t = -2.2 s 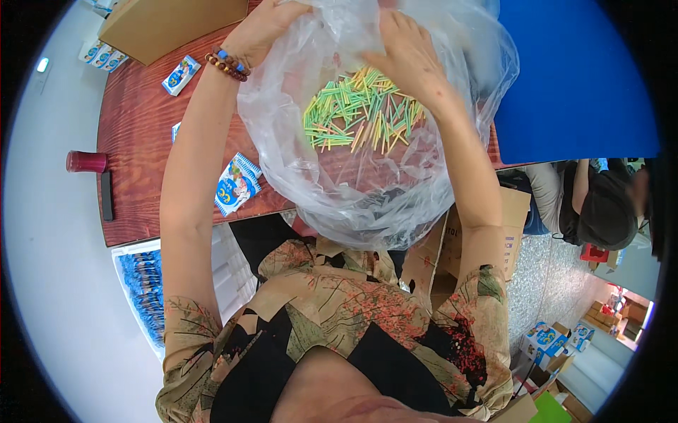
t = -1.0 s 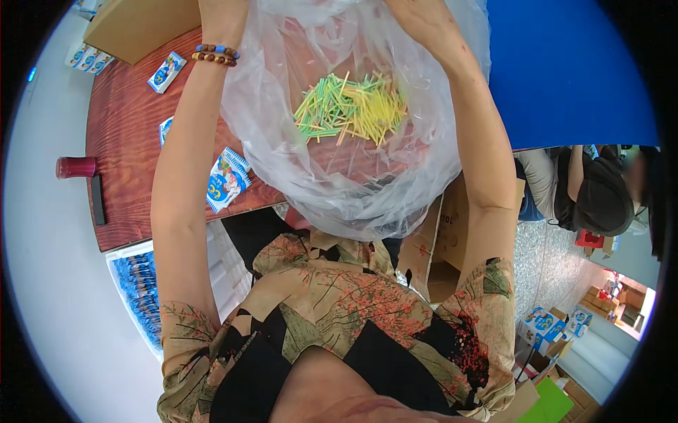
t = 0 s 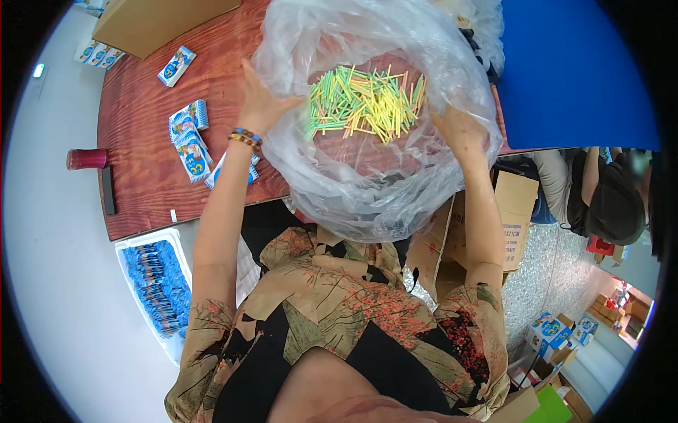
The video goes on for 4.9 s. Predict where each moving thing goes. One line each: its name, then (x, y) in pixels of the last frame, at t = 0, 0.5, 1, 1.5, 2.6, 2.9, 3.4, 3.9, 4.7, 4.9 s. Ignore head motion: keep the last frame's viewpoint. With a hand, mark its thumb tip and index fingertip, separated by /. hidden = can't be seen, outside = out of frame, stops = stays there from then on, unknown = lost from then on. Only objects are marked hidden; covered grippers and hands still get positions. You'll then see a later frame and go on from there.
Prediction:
large clear plastic bag of candy sticks: (373, 114) (370, 109) (378, 108) (367, 109) (352, 97) stops
blue and white candy packet: (229, 171) (229, 171) (229, 171) (229, 171) (217, 166) (231, 160) (250, 152) stops
left hand: (297, 97)/(242, 59) (298, 69)/(275, 38) (283, 74)/(258, 38) (281, 93)/(230, 70) (206, 179)/(201, 180) (211, 159)/(211, 162) (234, 151)/(238, 145) (240, 152)/(244, 146) (226, 159)/(235, 157) (223, 158)/(232, 153)
right hand: (435, 104)/(449, 94) (411, 59)/(417, 28) (461, 97)/(462, 76) (405, 115)/(402, 99) (225, 160)/(218, 149) (240, 153)/(238, 150) (265, 140)/(265, 141) (266, 138)/(264, 140) (276, 134)/(275, 138) (272, 139)/(270, 142)

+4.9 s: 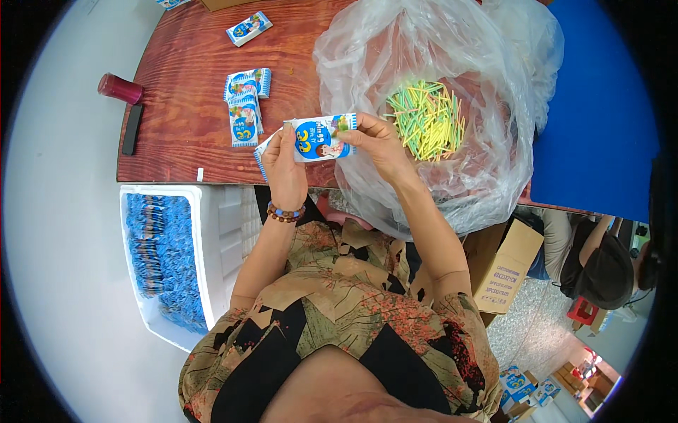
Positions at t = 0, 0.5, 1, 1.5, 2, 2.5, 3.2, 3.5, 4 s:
blue and white candy packet: (321, 139) (325, 140) (323, 138) (316, 139) (318, 135) (320, 135) (353, 127) (361, 124) (356, 121)
bunch of yellow candy sticks: hidden hidden hidden hidden hidden (455, 113) (453, 108) (435, 105) (388, 109)
left hand: (289, 130)/(299, 128) (302, 132)/(308, 131) (299, 129)/(310, 128) (291, 134)/(303, 134) (291, 131)/(303, 135) (296, 131)/(306, 137) (321, 122)/(334, 129) (331, 120)/(344, 125) (324, 121)/(336, 119)
right hand: (345, 129)/(341, 131) (348, 132)/(347, 135) (347, 155)/(342, 141) (401, 128)/(399, 125) (440, 125)/(451, 126) (451, 120)/(451, 120) (458, 101)/(455, 94) (446, 100)/(439, 90) (399, 108)/(383, 88)

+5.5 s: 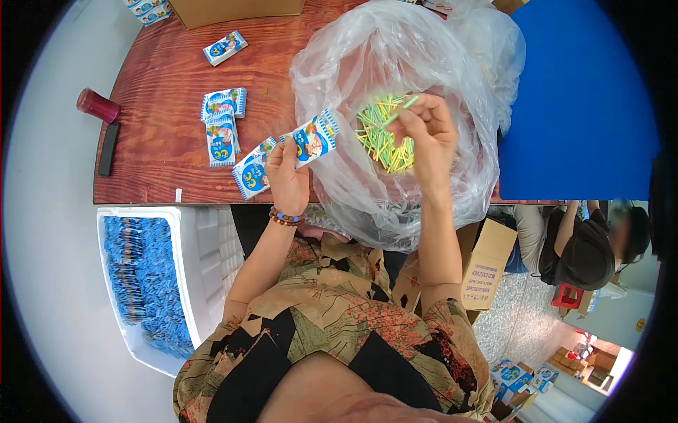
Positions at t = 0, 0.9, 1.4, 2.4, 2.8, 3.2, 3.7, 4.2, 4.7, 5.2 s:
blue and white candy packet: (310, 140) (287, 133) (219, 156) (224, 144) stops
blue and white candy packet: (255, 169) (255, 169) (255, 169) (263, 164) (268, 157) (294, 159) (302, 157) (296, 154) (302, 155) (309, 152)
left hand: (288, 141)/(298, 137) (275, 138)/(279, 127) (212, 165)/(214, 157) (253, 170)/(241, 174) (253, 161)/(255, 157) (275, 153)/(279, 145) (276, 150)/(283, 146) (272, 148)/(280, 147) (279, 150)/(286, 147) (280, 146)/(290, 147)
right hand: (404, 113)/(407, 106) (303, 124)/(301, 119) (224, 146)/(223, 144) (292, 149)/(290, 142) (288, 154)/(286, 150) (313, 152)/(312, 153) (407, 130)/(404, 134) (409, 137)/(419, 140) (401, 140)/(414, 136) (406, 137)/(413, 133)

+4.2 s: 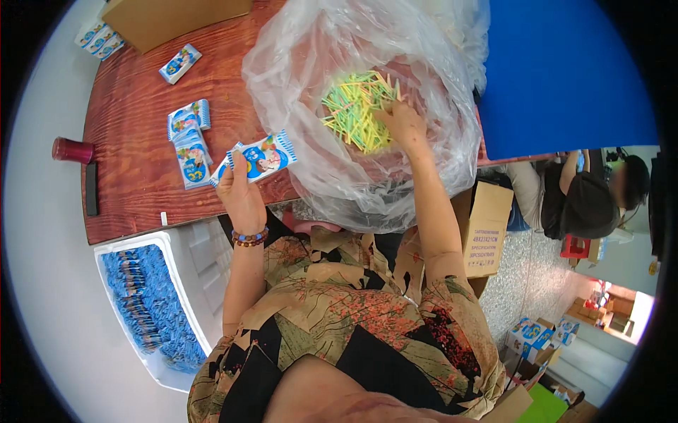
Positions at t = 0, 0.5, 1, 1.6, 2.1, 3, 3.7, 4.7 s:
blue and white candy packet: (263, 158) (268, 157) (275, 153) (283, 149) (320, 130) (325, 126) (330, 111) (246, 114)
left hand: (239, 156)/(247, 154) (247, 157)/(254, 152) (247, 153)/(257, 151) (254, 148)/(262, 146) (289, 126)/(303, 130) (299, 122)/(314, 127) (306, 113)/(320, 109) (232, 136)/(237, 123)
right hand: (381, 115)/(393, 115) (374, 119)/(387, 113) (379, 115)/(385, 110) (391, 99)/(386, 96) (397, 84)/(389, 80) (370, 106)/(362, 88) (355, 87)/(343, 66) (254, 104)/(251, 106)

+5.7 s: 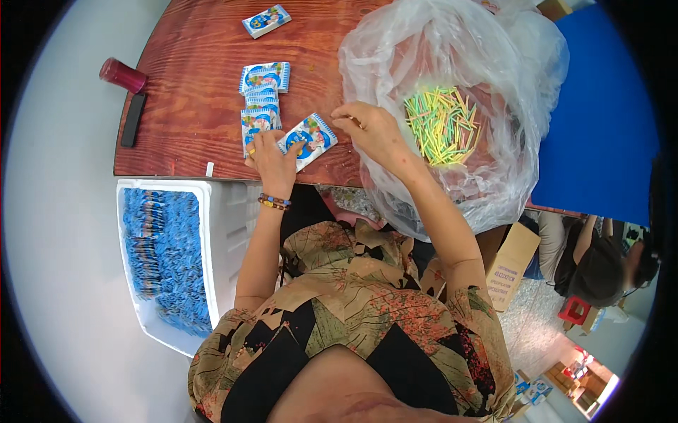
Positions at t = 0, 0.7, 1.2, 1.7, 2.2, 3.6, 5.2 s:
blue and white candy packet: (307, 141) (307, 134) (321, 130) (352, 132) (366, 142) (343, 135) (354, 132)
left hand: (299, 143)/(283, 135) (298, 133)/(286, 122) (310, 129)/(313, 126) (332, 123)/(344, 123) (345, 123)/(359, 130) (337, 122)/(345, 135) (336, 124)/(348, 129)
right hand: (339, 121)/(339, 115) (338, 118)/(338, 108) (344, 125)/(342, 124) (404, 134)/(400, 133) (393, 162)/(381, 146) (408, 87)/(411, 79) (470, 102)/(459, 99)

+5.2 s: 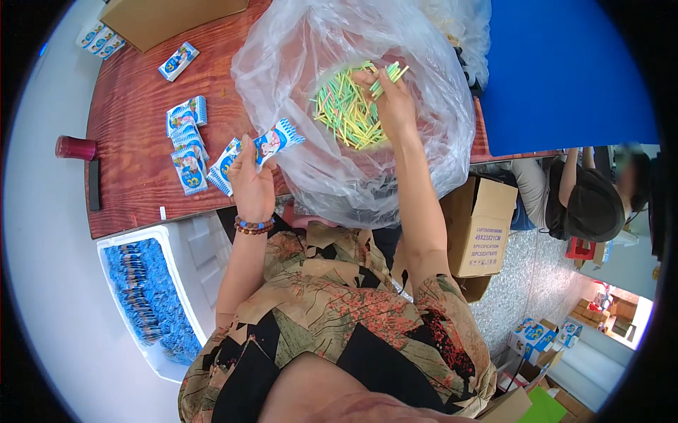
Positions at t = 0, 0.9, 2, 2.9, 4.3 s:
blue and white candy packet: (272, 143) (272, 137) (244, 127) (186, 164) (186, 175)
blue and white candy packet: (226, 168) (226, 168) (226, 168) (226, 168) (239, 150)
bunch of green and yellow candy sticks: (387, 80) (328, 110) hidden hidden hidden
left hand: (245, 142)/(257, 144) (247, 139)/(262, 137) (232, 134)/(245, 120) (187, 171)/(178, 166) (222, 155)/(222, 153)
right hand: (382, 73)/(370, 75) (328, 103)/(311, 95) (262, 100)/(256, 73) (193, 147)/(200, 141) (255, 148)/(250, 142)

